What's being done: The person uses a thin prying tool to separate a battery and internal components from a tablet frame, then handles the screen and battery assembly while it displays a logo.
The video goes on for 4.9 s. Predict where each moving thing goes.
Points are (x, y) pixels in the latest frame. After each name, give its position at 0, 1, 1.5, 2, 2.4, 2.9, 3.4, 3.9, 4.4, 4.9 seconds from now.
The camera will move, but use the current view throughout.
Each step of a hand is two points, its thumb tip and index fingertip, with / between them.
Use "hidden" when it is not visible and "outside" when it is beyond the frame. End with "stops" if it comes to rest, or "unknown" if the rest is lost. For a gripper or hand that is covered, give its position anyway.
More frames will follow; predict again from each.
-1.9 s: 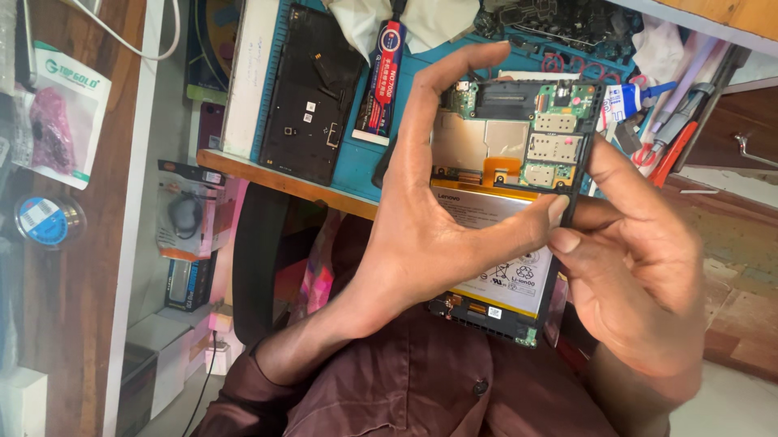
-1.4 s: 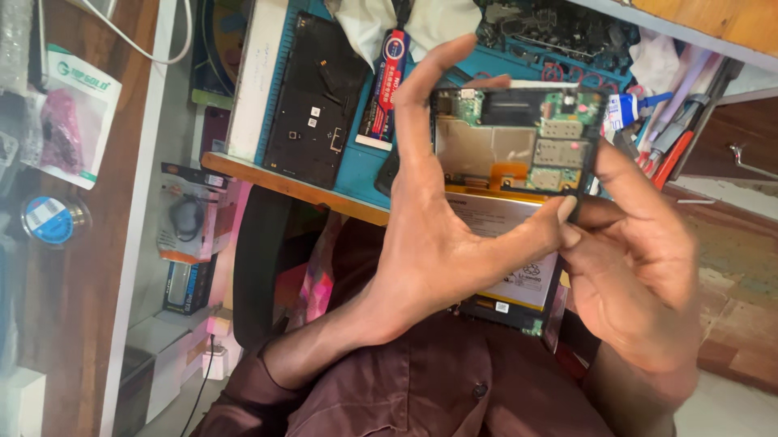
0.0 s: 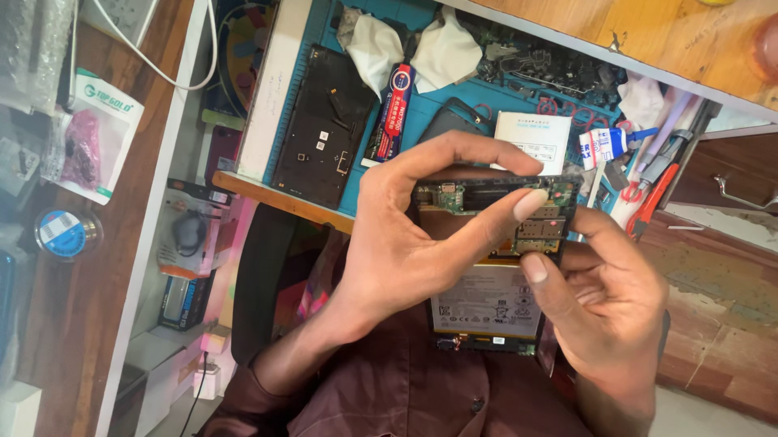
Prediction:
Lenovo tablet with open back: (491, 267) (500, 262) (492, 267) (486, 261) (485, 261) (448, 250) (466, 271) (489, 260) (471, 255) (469, 259)
left hand: (527, 205)/(523, 173) (494, 208)/(481, 114) (479, 202)/(457, 113) (469, 204)/(460, 120) (470, 236)/(457, 118) (408, 212)/(388, 107) (411, 242)/(465, 181) (498, 299)/(529, 232) (497, 236)/(498, 176) (500, 251)/(515, 190)
right hand: (535, 263)/(541, 211) (569, 217)/(542, 179) (522, 250)/(521, 196) (516, 241)/(514, 191) (506, 234)/(509, 188) (498, 264)/(477, 228) (501, 276)/(460, 267) (490, 278)/(466, 259) (536, 256)/(529, 239) (535, 268)/(528, 255)

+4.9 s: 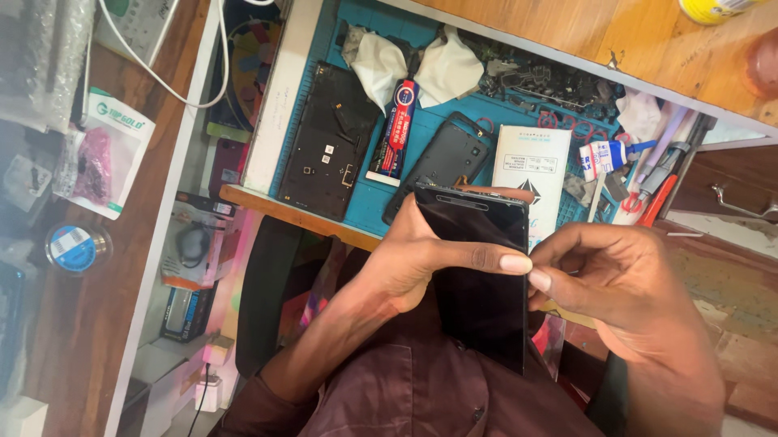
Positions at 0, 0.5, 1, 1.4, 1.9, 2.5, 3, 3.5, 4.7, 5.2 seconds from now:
Lenovo tablet with open back: (479, 273) (478, 271) (476, 275) (478, 273) (477, 274) (477, 270) (476, 268) (475, 267) (478, 258) (495, 228)
left hand: (512, 267)/(524, 206) (506, 265)/(515, 206) (506, 265)/(512, 209) (508, 262)/(506, 204) (504, 263)/(505, 196) (504, 260)/(503, 197) (505, 253)/(501, 194) (504, 251)/(497, 188) (509, 237)/(499, 173) (486, 163)/(495, 145)
right hand: (543, 282)/(536, 269) (543, 277)/(536, 271) (541, 278)/(537, 270) (543, 275)/(539, 269) (543, 275)/(539, 269) (543, 266)/(540, 263) (537, 261)/(537, 254) (537, 257)/(539, 250) (544, 247)/(540, 240) (562, 215)/(535, 178)

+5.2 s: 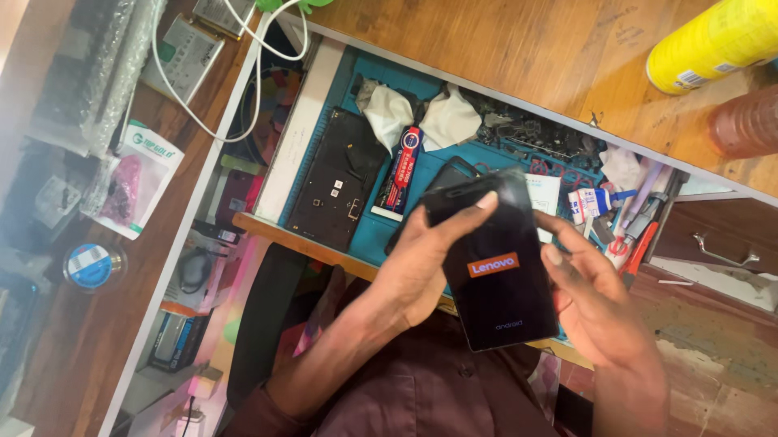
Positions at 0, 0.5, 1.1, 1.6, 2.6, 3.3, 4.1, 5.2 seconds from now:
Lenovo tablet with open back: (492, 261) (490, 282) (493, 302) (481, 288) (490, 284) (490, 283) (686, 241) (693, 239)
white screen protector box: (542, 209) (542, 209) (542, 209) (542, 209) (542, 209) (542, 209) (539, 261) (473, 167)
left hand: (487, 202)/(493, 189) (511, 244)/(516, 221) (512, 264)/(512, 252) (478, 239)/(491, 227) (474, 238)/(493, 212) (469, 245)/(490, 219) (543, 331)/(557, 273) (437, 206)/(458, 164)
right hand: (551, 251)/(526, 220) (504, 273)/(507, 229) (520, 283)/(516, 247) (510, 266)/(494, 236) (525, 264)/(516, 231) (533, 274)/(513, 244) (713, 242)/(697, 216) (719, 243)/(709, 230)

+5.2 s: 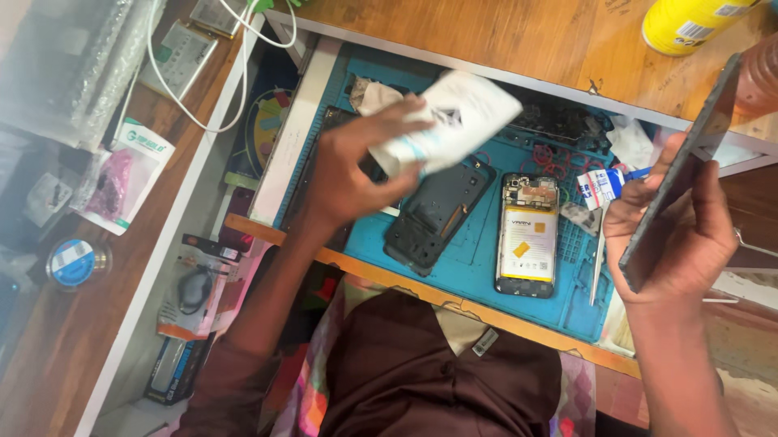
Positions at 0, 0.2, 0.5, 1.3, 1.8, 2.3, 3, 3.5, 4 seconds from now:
Lenovo tablet with open back: (681, 172) (650, 176) (567, 200) (496, 246) (494, 238) (493, 241) (487, 239) (496, 242) (492, 250)
white screen protector box: (445, 123) (457, 119) (455, 96) (448, 98) stops
left hand: (416, 167)/(430, 121) (453, 169)/(452, 123) (446, 115)/(449, 88) (463, 180)/(508, 191) (466, 173)/(512, 193) (494, 205)/(509, 198) (453, 170)/(505, 184) (457, 182)/(505, 202) (485, 213)/(501, 216)
right hand: (708, 172)/(694, 159) (687, 167)/(659, 156) (602, 186)/(584, 162) (531, 237)/(521, 207) (547, 238)/(507, 220) (561, 232)/(519, 203) (546, 235)/(508, 206) (559, 221)/(502, 206) (555, 231)/(499, 221)

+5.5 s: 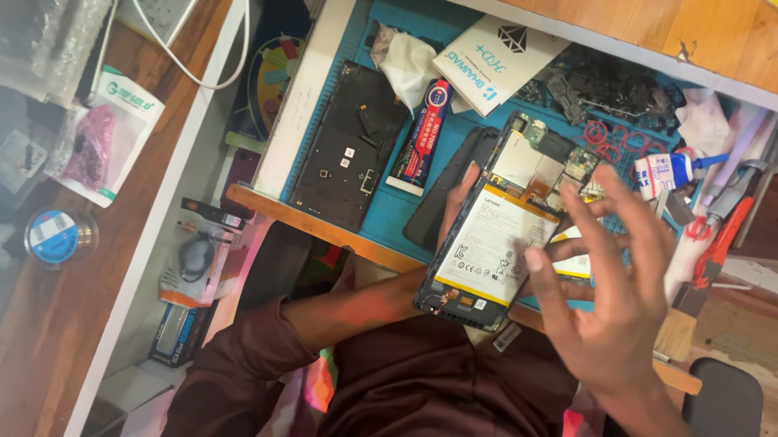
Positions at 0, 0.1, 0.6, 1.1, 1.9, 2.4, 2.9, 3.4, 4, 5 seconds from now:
Lenovo tablet with open back: (506, 222) (509, 225) (502, 234) (505, 234) (499, 208) (495, 207) (493, 205) (493, 203) (491, 202) (500, 204)
left hand: (469, 163)/(565, 179) (475, 169)/(559, 185) (458, 169)/(555, 194) (478, 165)/(556, 177) (462, 136)/(603, 171) (466, 135)/(600, 174) (459, 134)/(585, 143) (458, 129)/(579, 138) (453, 134)/(568, 139) (493, 128)/(596, 149)
right hand: (527, 249)/(560, 193) (537, 238)/(571, 194) (526, 245)/(546, 213) (513, 250)/(523, 208) (470, 311)/(452, 302) (459, 316)/(454, 312) (468, 311)/(445, 300) (477, 307)/(479, 286) (475, 317)/(471, 291) (496, 264)/(520, 209)

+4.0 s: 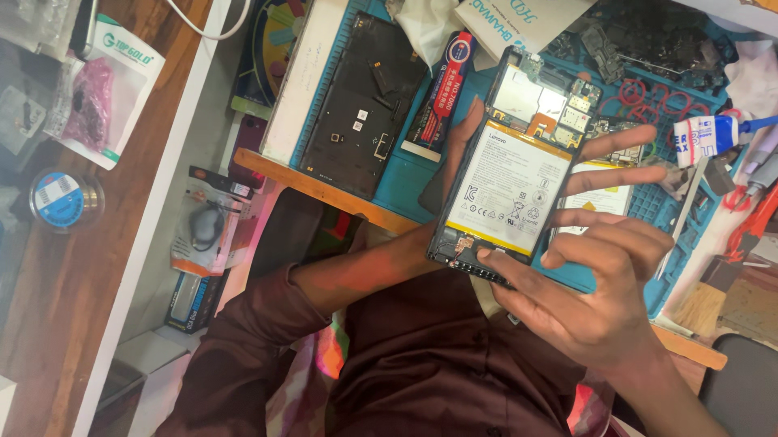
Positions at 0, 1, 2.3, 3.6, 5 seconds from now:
Lenovo tablet with open back: (514, 169) (524, 171) (538, 209) (535, 201) (543, 208)
left hand: (473, 94)/(603, 96) (518, 87)/(632, 109) (513, 165)/(580, 196) (508, 161)/(580, 174) (533, 165)/(603, 166)
right hand: (493, 291)/(491, 264) (518, 235)/(547, 175) (575, 226)/(595, 219) (571, 219)/(597, 218) (600, 211)/(617, 211)

